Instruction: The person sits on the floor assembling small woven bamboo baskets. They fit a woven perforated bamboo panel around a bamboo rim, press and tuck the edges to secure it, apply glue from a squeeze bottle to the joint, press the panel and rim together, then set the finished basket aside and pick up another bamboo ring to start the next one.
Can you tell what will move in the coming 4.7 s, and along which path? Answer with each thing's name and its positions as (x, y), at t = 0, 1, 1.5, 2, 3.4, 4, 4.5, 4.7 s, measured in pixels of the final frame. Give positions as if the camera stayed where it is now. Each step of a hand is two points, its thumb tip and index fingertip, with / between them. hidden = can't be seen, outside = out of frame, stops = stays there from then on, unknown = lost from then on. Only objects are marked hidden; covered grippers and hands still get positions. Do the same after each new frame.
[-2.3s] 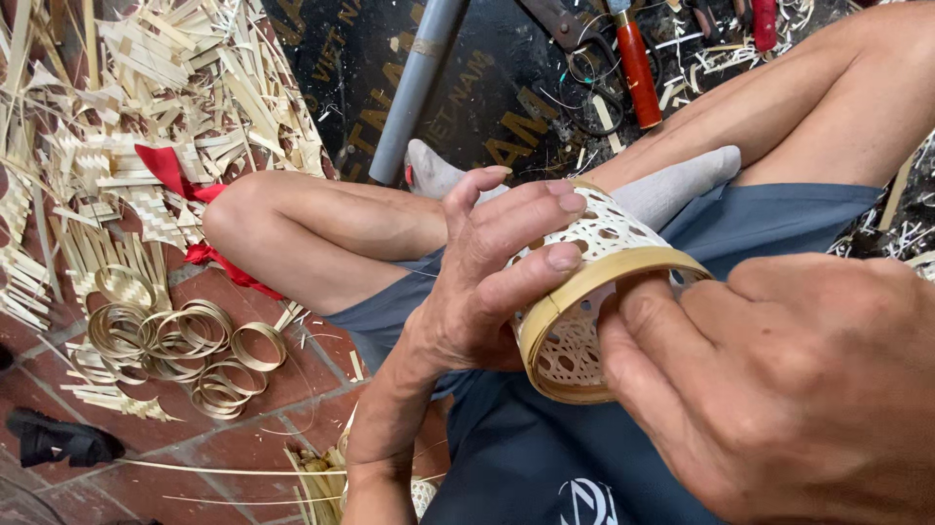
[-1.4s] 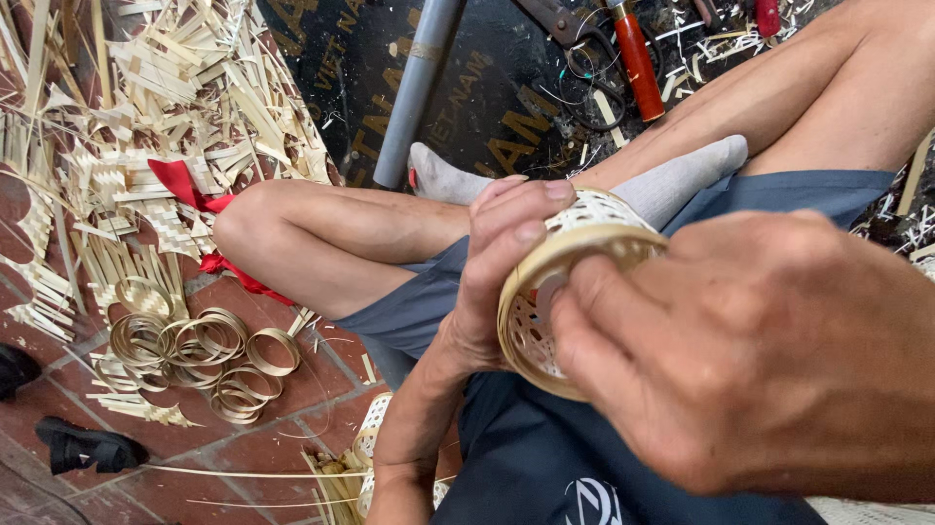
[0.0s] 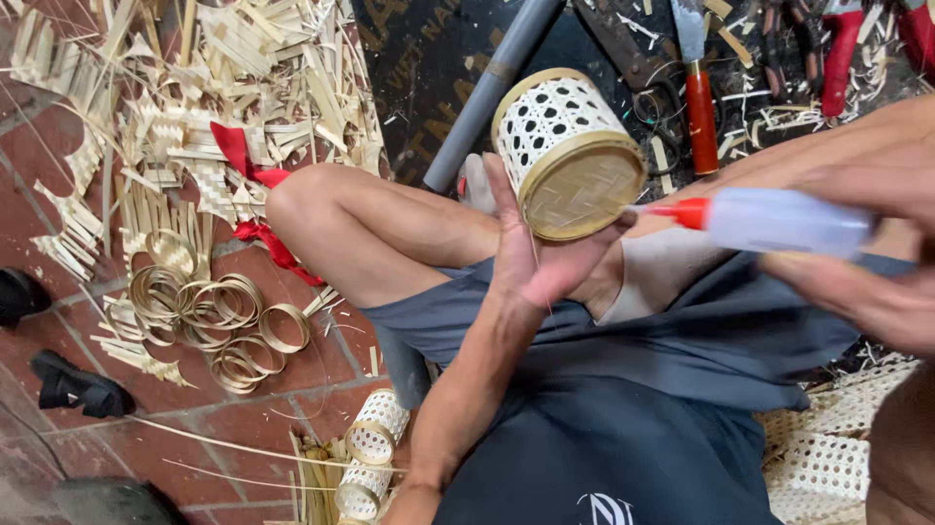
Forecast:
small woven bamboo basket: (570, 153) (593, 188) (572, 180) (555, 174) (520, 155) (535, 118) (567, 78) (555, 118)
glue bottle with red nozzle: (771, 220) (675, 218) (723, 192) (721, 191) outside outside hidden hidden
left hand: (478, 162)/(589, 136) (505, 193)/(623, 175) (496, 202)/(592, 158) (492, 215)/(556, 153) (457, 190)/(527, 133) (473, 158)/(544, 99) (566, 166)/(589, 156) (553, 180)/(516, 151)
right hand: (700, 279)/(639, 220) (675, 242)/(695, 179) (701, 228)/(706, 177) (711, 197)/(757, 174) (863, 2)/outside outside (629, 73)/(620, 44) (600, 76)/(583, 52)

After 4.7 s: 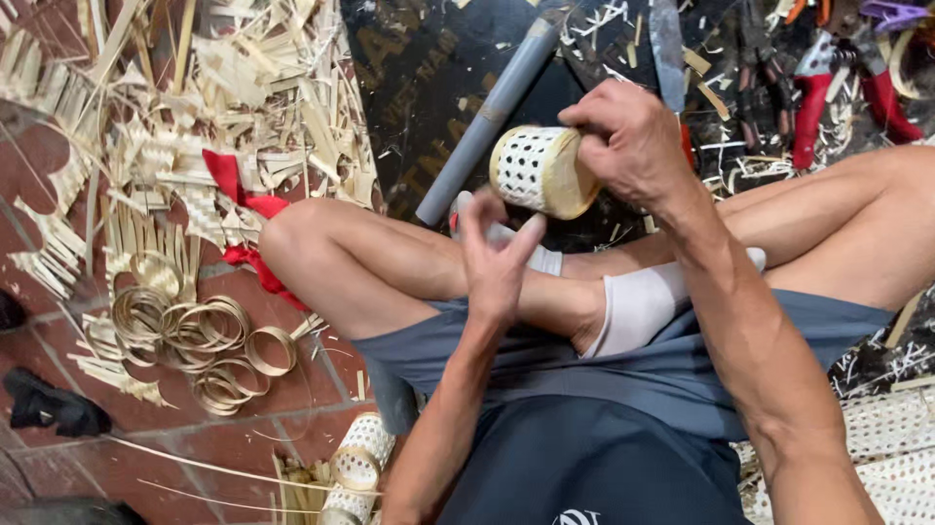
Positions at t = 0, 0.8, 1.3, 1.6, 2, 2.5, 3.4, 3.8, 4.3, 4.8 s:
small woven bamboo basket: (544, 171) (568, 193) (569, 194) (571, 196) (569, 197) (567, 195) (546, 195) (517, 189) (577, 214) (597, 269)
left hand: (541, 226)/(506, 195) (561, 172)/(552, 147) (558, 172)/(548, 144) (557, 175)/(549, 144) (558, 172)/(539, 141) (538, 165)/(525, 131) (490, 192)/(530, 153) (470, 180)/(523, 139) (489, 187)/(576, 163) (622, 334)/(512, 185)
right hand: (586, 135)/(571, 112) (571, 163)/(564, 143) (571, 160)/(568, 141) (566, 164)/(565, 144) (570, 162)/(569, 144) (586, 157)/(575, 136) (638, 169)/(644, 114) (567, 249)/(601, 156) (596, 215)/(607, 158) (745, 239)/(643, 186)

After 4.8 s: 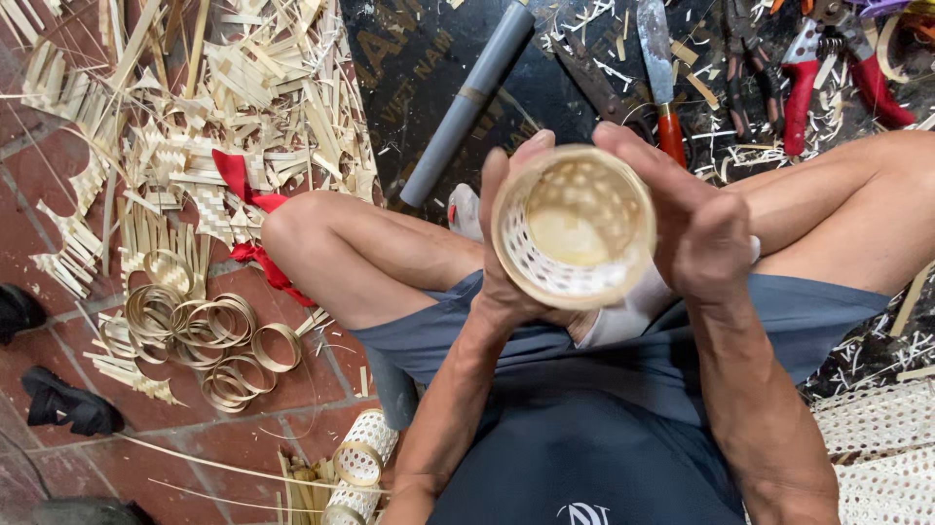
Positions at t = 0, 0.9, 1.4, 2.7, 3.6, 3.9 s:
small woven bamboo basket: (573, 226) (619, 303) (589, 284) (310, 448) (317, 456) (317, 456)
grey plastic pipe: (461, 117) (461, 117) (461, 117) (461, 117) (441, 94) (454, 94)
left hand: (608, 303)/(498, 160) (503, 343)/(529, 155) (463, 294)/(485, 136) (306, 416)/(265, 411) (462, 132)/(435, 99) (424, 128)/(416, 103)
right hand: (722, 201)/(626, 159) (748, 280)/(654, 170) (740, 309)/(657, 128) (529, 130)/(524, 118) (574, 195)/(625, 168) (548, 301)/(583, 284)

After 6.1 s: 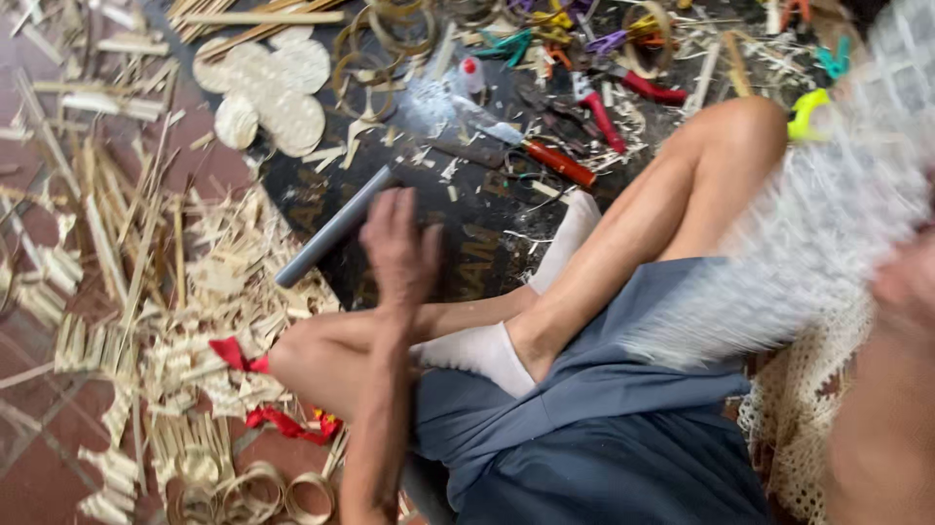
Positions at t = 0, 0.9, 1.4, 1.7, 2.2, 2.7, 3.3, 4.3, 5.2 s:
perforated woven panel strip: (811, 219) (325, 274) (419, 307) (279, 299) (332, 298) (310, 265) (318, 267) (347, 298) (318, 319)
large dark metal scissors: (497, 163) (497, 163) (497, 163) (497, 163) (501, 147) (474, 186) (437, 211) (447, 204) (476, 152)
left hand: (436, 230)/(407, 191) (380, 255)/(379, 240) (406, 381)/(419, 347) (408, 329)/(387, 277) (389, 256)/(396, 241) (358, 218)/(355, 198) (377, 213)/(372, 197) (409, 233)/(414, 215) (383, 247)/(381, 221)
right hand: outside (445, 197)/(432, 206) (464, 160)/(441, 162) (444, 230)/(435, 224) (537, 163)/(527, 139) (487, 234)/(470, 194) (449, 244)/(429, 214) (446, 225)/(455, 231) (488, 174)/(488, 137)

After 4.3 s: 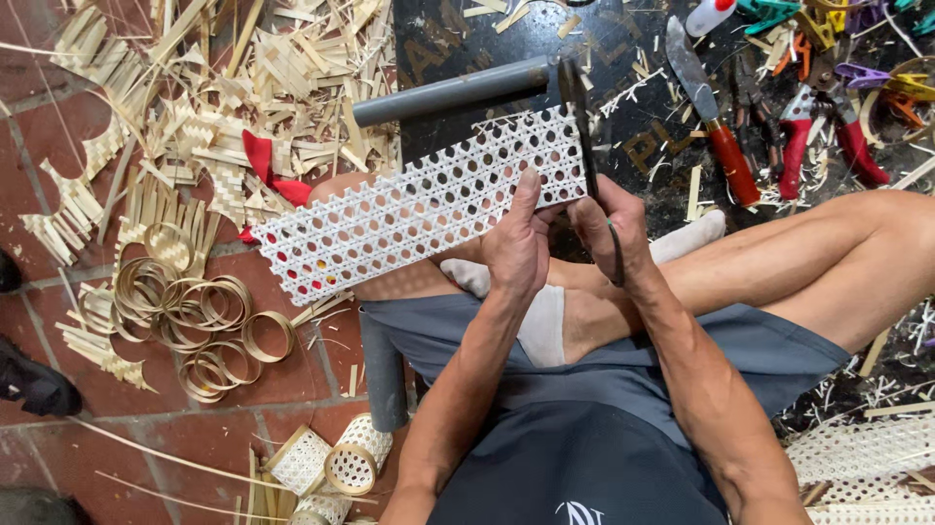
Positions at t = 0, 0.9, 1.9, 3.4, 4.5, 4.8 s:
grey plastic pipe: (450, 92) (450, 92) (450, 92) (450, 92) (363, 36) (355, 52)
perforated woven panel strip: (424, 204) (383, 207) (342, 198) (445, 178) (377, 147) (502, 177)
large dark metal scissors: (590, 175) (639, 131) (645, 135) (604, 178) (667, 135) (667, 135)
left hand: (528, 177)/(540, 159) (495, 176)/(505, 145) (407, 173)/(447, 138) (529, 169)/(536, 143) (439, 191)/(418, 150) (485, 203)/(506, 164)
right hand: (581, 198)/(572, 204) (633, 162)/(665, 125) (636, 189)/(664, 133) (583, 213)/(582, 192) (453, 70)/(436, 13) (572, 217)/(543, 211)

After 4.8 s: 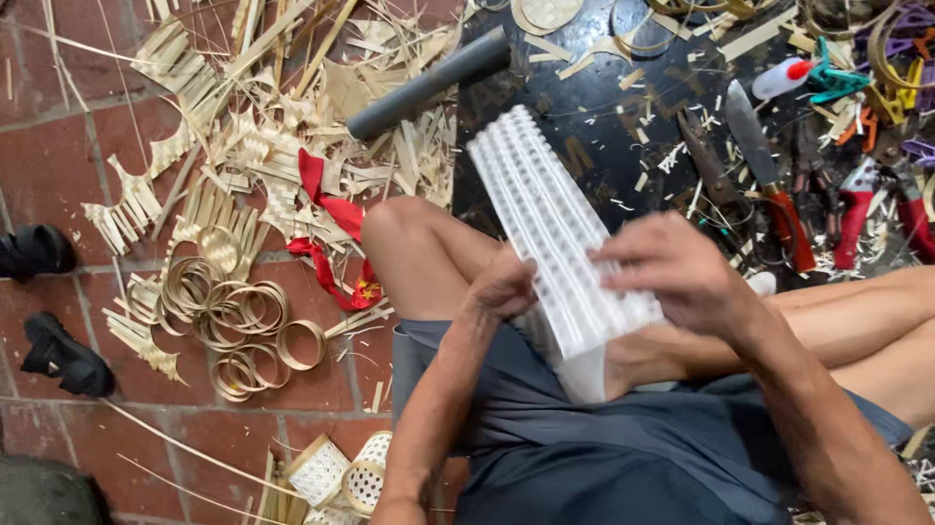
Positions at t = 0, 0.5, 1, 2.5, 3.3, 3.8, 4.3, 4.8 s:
perforated woven panel strip: (558, 233) (577, 316) (589, 339) (516, 285) (520, 279) (513, 285) (513, 277) (545, 240)
bamboo rim ring: hidden hidden hidden (690, 4) (607, 213) (518, 275) (516, 277) (570, 217)
left hand: (536, 254)/(558, 214) (562, 295)/(578, 254) (584, 396)/(595, 313) (532, 319)/(490, 241) (541, 314)/(492, 235) (533, 318)/(484, 247) (536, 314)/(481, 237) (560, 291)/(511, 205)
right hand: (628, 285)/(602, 279) (601, 305)/(596, 292) (608, 325)/(592, 309) outside (615, 193)/(612, 182) (539, 254)/(531, 241) (531, 297)/(532, 277) (601, 219)/(591, 208)

